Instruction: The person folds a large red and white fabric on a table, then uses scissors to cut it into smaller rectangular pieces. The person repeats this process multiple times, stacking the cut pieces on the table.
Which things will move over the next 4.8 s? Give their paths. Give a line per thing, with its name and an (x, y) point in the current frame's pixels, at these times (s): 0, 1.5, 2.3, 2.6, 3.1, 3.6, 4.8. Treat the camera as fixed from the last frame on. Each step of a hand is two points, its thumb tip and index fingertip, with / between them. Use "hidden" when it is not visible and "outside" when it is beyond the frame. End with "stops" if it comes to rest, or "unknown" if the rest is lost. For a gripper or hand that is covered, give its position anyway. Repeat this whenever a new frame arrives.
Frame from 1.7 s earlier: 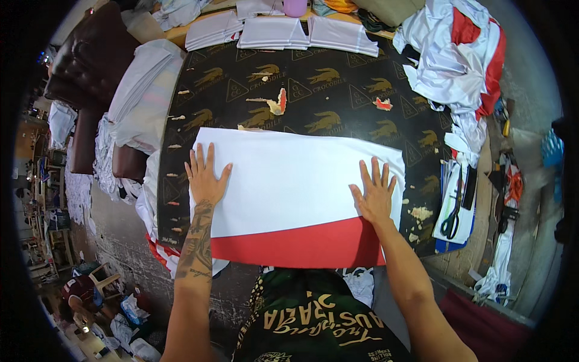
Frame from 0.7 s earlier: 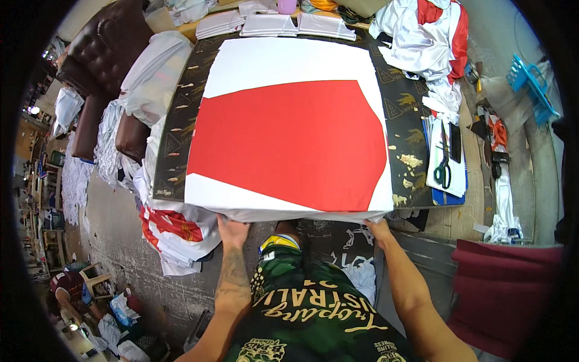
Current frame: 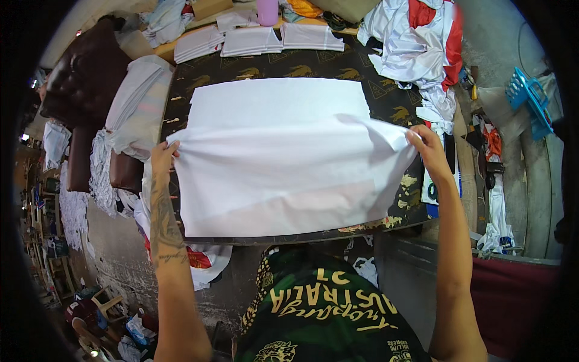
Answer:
white fabric sheet with red panel: (285, 167) (284, 147) (284, 150) (286, 148) (289, 149) (297, 140) (292, 154)
white fabric sheet with red panel: hidden hidden hidden hidden hidden (401, 60) (430, 196)
left hand: (178, 143)/(177, 151) (334, 168)/(328, 138) (222, 146)/(211, 128) (265, 165)/(257, 144) (285, 168)/(280, 151) (226, 96)/(223, 91) (334, 96)/(335, 90)
right hand: (406, 136)/(409, 143) (373, 202)/(379, 201) (359, 142)/(359, 127) (358, 128)/(364, 115) (362, 103)/(365, 96) (392, 78)/(394, 75) (548, 130)/(550, 126)

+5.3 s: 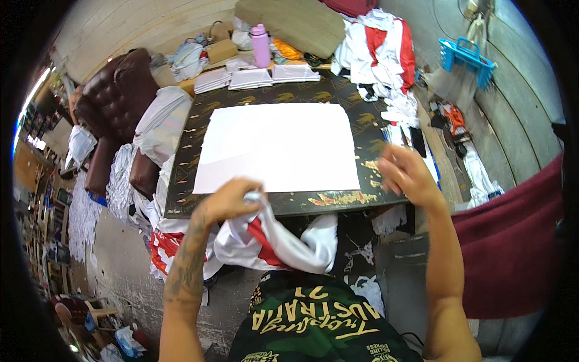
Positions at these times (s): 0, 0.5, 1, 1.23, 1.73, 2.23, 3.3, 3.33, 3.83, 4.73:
white fabric sheet with red panel: (271, 237) (298, 233) (279, 200) (266, 133) (266, 152) (202, 150) (267, 165) (264, 155) (270, 157) (274, 184)
left hand: (277, 205)/(273, 197) (251, 227)/(250, 222) (188, 197)/(193, 189) (150, 145)/(151, 142) (202, 127)/(194, 120) (141, 124)/(143, 122) (146, 166)/(148, 164) (143, 159)/(145, 157) (205, 113)/(202, 113) (225, 259)/(233, 261)
right hand: (360, 171)/(369, 175) (358, 218)/(357, 205) (386, 177)/(378, 170) (388, 89)/(385, 83) (328, 86)/(330, 89) (286, 223)/(282, 215) (403, 127)/(398, 126) (404, 111)/(400, 112) (346, 98)/(351, 103) (349, 252)/(351, 245)

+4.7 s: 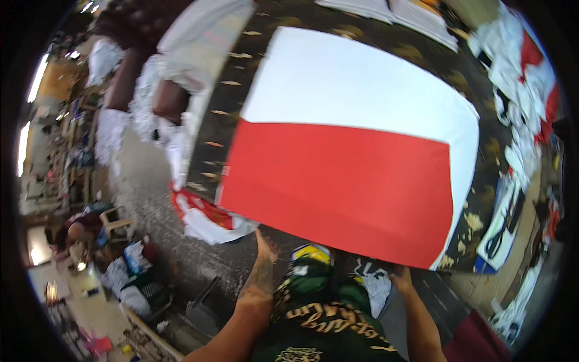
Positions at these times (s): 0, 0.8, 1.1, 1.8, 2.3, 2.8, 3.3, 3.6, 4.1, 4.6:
white fabric sheet with red panel: (344, 149) (387, 191) (375, 145) (369, 139) (384, 136) (373, 129) (361, 131) (370, 135) (388, 142) (417, 155)
left hand: (256, 224)/(264, 223) (221, 122)/(227, 117) (278, 62)/(272, 67) (291, 41)/(277, 41) (413, 96)/(414, 83) (301, 173)/(285, 151) (228, 162)/(221, 163) (225, 161)/(222, 158) (351, 158)/(347, 136) (451, 128)/(457, 131)
right hand: (389, 269)/(395, 259) (478, 265)/(480, 258) (492, 155)/(489, 168) (466, 115)/(470, 123) (434, 239)/(433, 251) (441, 231)/(442, 235) (456, 231)/(456, 234) (464, 238)/(463, 243) (443, 241)/(446, 237) (441, 254)/(441, 263)

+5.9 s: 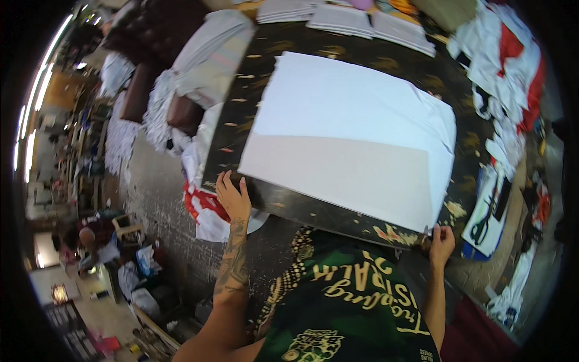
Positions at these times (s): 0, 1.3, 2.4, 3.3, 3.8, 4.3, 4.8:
white fabric sheet with red panel: (348, 140) (378, 146) (390, 151) (381, 149) (373, 143) (370, 147) (362, 150)
large green-handled scissors: (484, 220) (482, 214) (414, 255) (430, 233) (424, 207) (453, 199) (444, 155)
left hand: (241, 178)/(230, 172) (398, 229)/(403, 221) (405, 231)/(411, 227) (404, 234)/(411, 228) (401, 237)/(406, 230) (414, 198)/(419, 184) (413, 195)/(415, 178)
right hand: (438, 225)/(437, 232) (469, 233)/(480, 229) (389, 278)/(391, 281) (415, 260)/(425, 270) (407, 232)/(414, 246) (459, 223)/(460, 234) (463, 175)/(465, 163)

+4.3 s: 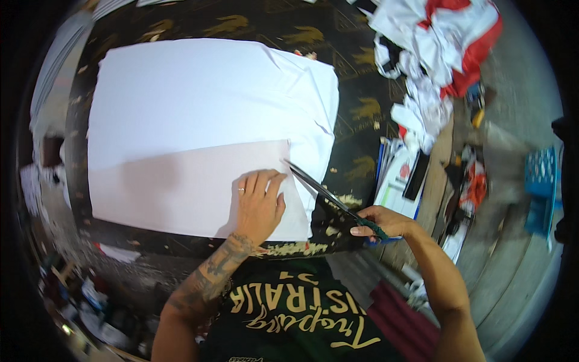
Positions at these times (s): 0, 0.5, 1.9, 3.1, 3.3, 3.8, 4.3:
white fabric sheet with red panel: (213, 145) (208, 148) (188, 148) (191, 165) (191, 165) (195, 187) (163, 206)
large green-handled scissors: (337, 201) (321, 137) (197, 147) (179, 128) (396, 165) (411, 195) (411, 195)
white fabric offcut: hidden hidden hidden (151, 100) (221, 95) (371, 308) hidden
left hand: (281, 202)/(284, 183) (282, 195)/(281, 173) (301, 194)/(296, 174) (142, 144)/(115, 136) (217, 95)/(187, 76) (302, 237)/(299, 226) (118, 208)/(117, 208)
right hand: (347, 230)/(355, 233) (353, 161)/(359, 140) (236, 170)/(261, 140) (215, 162)/(251, 157) (380, 186)/(392, 187) (369, 203)/(374, 185) (194, 151)/(192, 137)

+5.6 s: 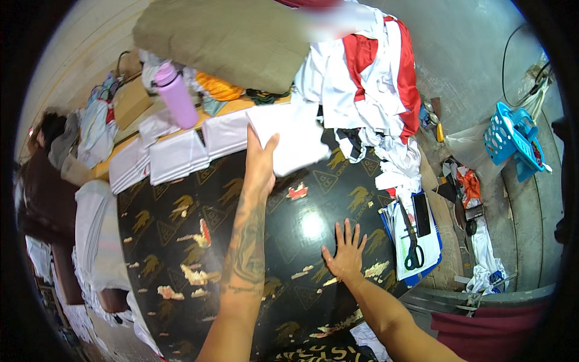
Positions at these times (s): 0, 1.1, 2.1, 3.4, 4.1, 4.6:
white fabric sheet with red panel: (289, 138) (303, 132) stops
large green-handled scissors: (412, 243) (412, 243) (412, 243) (412, 243) (412, 238) (382, 330)
large white fabric with two red panels: (362, 72) (363, 70) (213, 361) (234, 286) (243, 285) (241, 301)
left hand: (278, 137)/(262, 116) (311, 242)/(293, 223) outside (162, 276)/(139, 263) (314, 346)/(305, 336) (296, 341)/(294, 338)
right hand: (324, 247)/(339, 223) (389, 93)/(398, 89) (343, 306)/(331, 301) (300, 310)/(309, 283) (411, 257)/(422, 241) (391, 337)/(391, 323)

